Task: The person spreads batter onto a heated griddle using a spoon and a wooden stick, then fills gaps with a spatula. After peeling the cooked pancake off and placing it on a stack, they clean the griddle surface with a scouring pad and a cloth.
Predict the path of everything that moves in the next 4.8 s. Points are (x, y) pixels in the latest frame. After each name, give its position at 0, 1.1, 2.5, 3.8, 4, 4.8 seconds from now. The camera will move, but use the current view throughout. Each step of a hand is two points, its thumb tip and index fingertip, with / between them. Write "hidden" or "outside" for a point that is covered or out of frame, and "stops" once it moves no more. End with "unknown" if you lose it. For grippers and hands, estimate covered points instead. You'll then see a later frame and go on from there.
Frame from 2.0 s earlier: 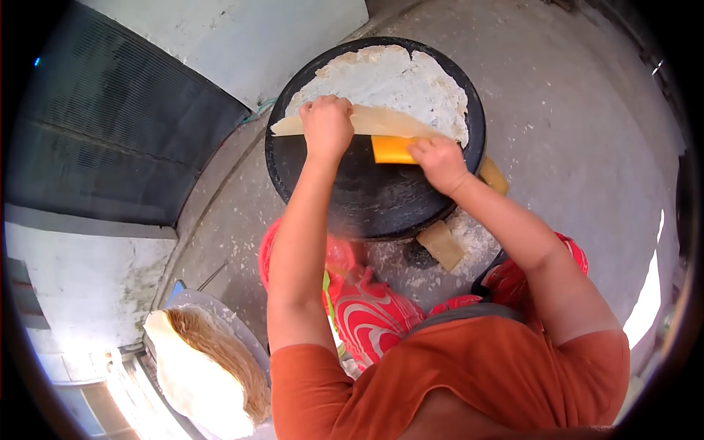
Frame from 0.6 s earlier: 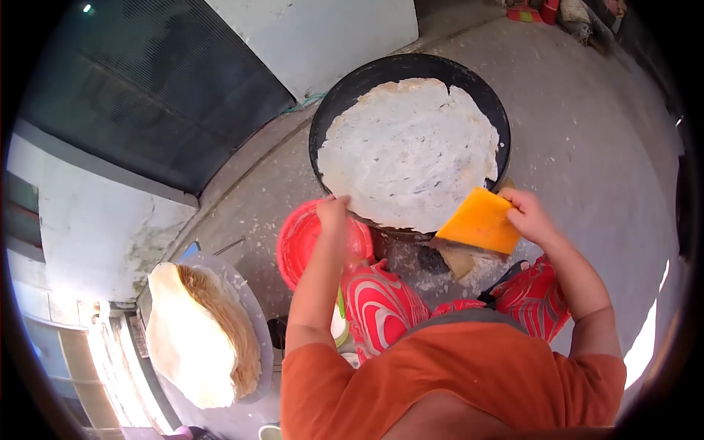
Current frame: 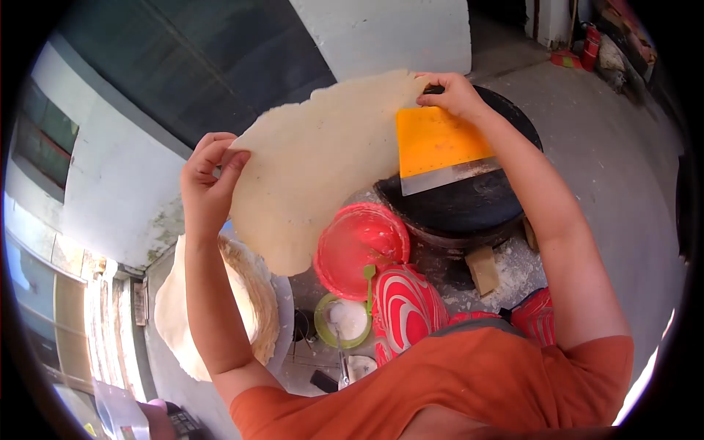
large thin pancake: (313, 159) (209, 306) (196, 309) stops
orange scraper with metal blade: (442, 147) (316, 275) (442, 157) (525, 241) (521, 236) (520, 234)
left hand: (246, 153)/(245, 146) (222, 374)/(219, 369) (391, 333)/(358, 298) (411, 304)/(387, 285) stops
right hand: (420, 102)/(419, 88) (286, 230)/(267, 211) (449, 158)/(459, 151) (524, 243)/(531, 237) (521, 245)/(525, 243) (482, 278)/(501, 253)

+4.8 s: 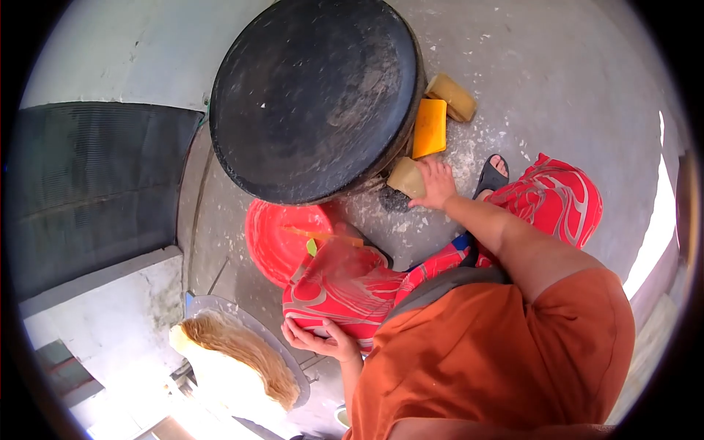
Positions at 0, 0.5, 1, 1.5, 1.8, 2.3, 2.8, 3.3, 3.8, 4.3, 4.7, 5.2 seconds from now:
orange scraper with metal blade: (429, 128) (428, 126) (422, 141) stops
steel wool scouring pad: (394, 199) (394, 199) (392, 199) (381, 227) (353, 125) (306, 77) (253, 113) (238, 86) outside (247, 37) (385, 27) outside
left hand: (325, 319)/(288, 320) (325, 317)/(287, 316) (323, 316)/(287, 315) (319, 322)/(284, 322) (319, 324)/(284, 323) (316, 320)/(282, 320) (326, 311)/(295, 314) (339, 323)/(310, 328) (321, 311)/(290, 314) (318, 301)/(287, 303) (325, 312)/(294, 309) (313, 308)/(295, 310)
right hand: (412, 203)/(419, 163) (439, 127)/(445, 115) (408, 216)/(405, 211) (391, 221)/(393, 222) (371, 138)/(358, 129) (321, 85)/(307, 79) (261, 111)/(253, 112) (244, 85)/(238, 87) outside (248, 31)/(242, 31) (403, 30)/(377, 22) outside

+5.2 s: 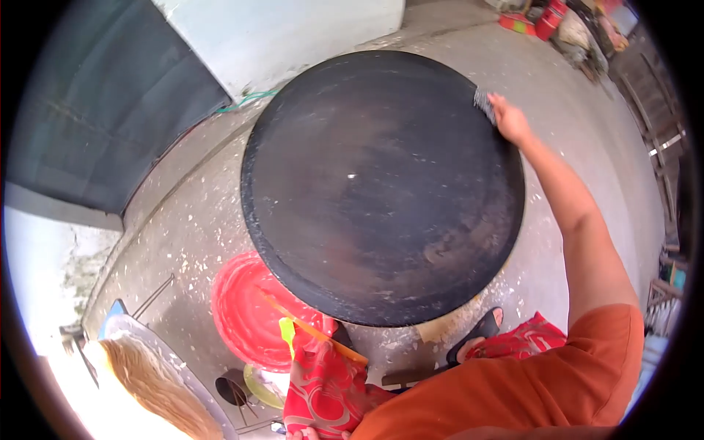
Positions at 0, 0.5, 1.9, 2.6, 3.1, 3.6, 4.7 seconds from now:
steel wool scouring pad: (485, 106) (263, 126) (424, 137) (404, 98) (421, 67) (268, 161) (407, 336)
left hand: (321, 429)/(299, 429) (313, 430)/(306, 428) outside (326, 436)/(301, 431) (327, 428)/(298, 426) (340, 439)/(308, 437) outside
right hand: (495, 107)/(488, 95) (272, 126)/(254, 124) (434, 148)/(421, 133) (416, 106)/(404, 93) (431, 69)/(423, 60) (284, 165)/(263, 164) (433, 339)/(451, 321)

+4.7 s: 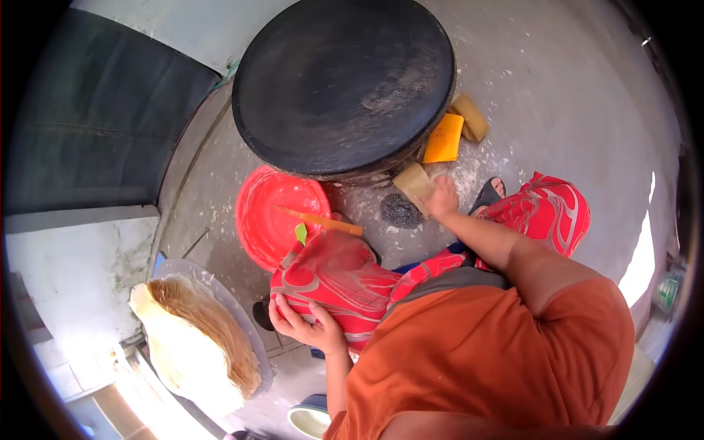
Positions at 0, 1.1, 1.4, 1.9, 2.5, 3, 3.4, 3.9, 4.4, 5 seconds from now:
steel wool scouring pad: (401, 210) (401, 210) (401, 210) (401, 210) (399, 209) (408, 209) (406, 173) (403, 172) (415, 177) (443, 131)
light tan folded cloth pad: (416, 186) (440, 147) (437, 146) (448, 132) stops
right hand: (420, 201)/(433, 181) (452, 149)/(462, 148) (432, 154)/(459, 146) (454, 143)/(458, 144) (414, 213)/(412, 210) (411, 209)/(412, 206) (406, 182)/(407, 182) (398, 174)/(399, 173) (416, 181)/(426, 172) (451, 142)/(459, 136)

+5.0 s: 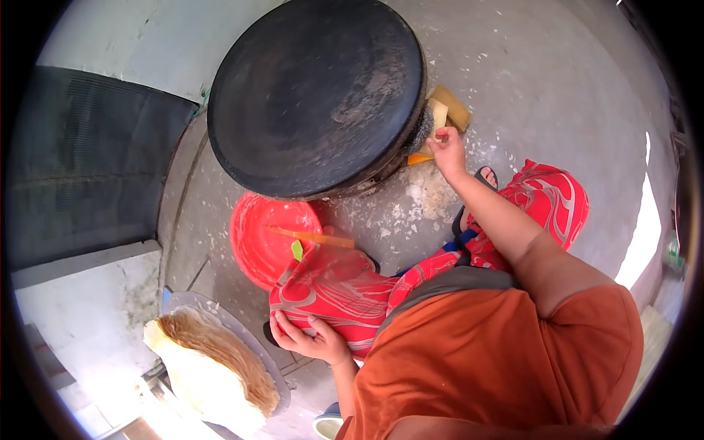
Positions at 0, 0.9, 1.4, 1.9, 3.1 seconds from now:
darker brown folded cloth pad: (452, 108) (444, 101) (500, 75) (506, 106) (423, 209)
left hand: (310, 318)/(279, 313) (311, 312)/(279, 307) (315, 317)/(280, 311) (327, 326)/(312, 325) (288, 314)/(260, 303)
right hand: (430, 141)/(438, 133) (448, 119)/(457, 90) (502, 78)/(516, 52) (515, 111)/(526, 67) (455, 216)/(425, 188)

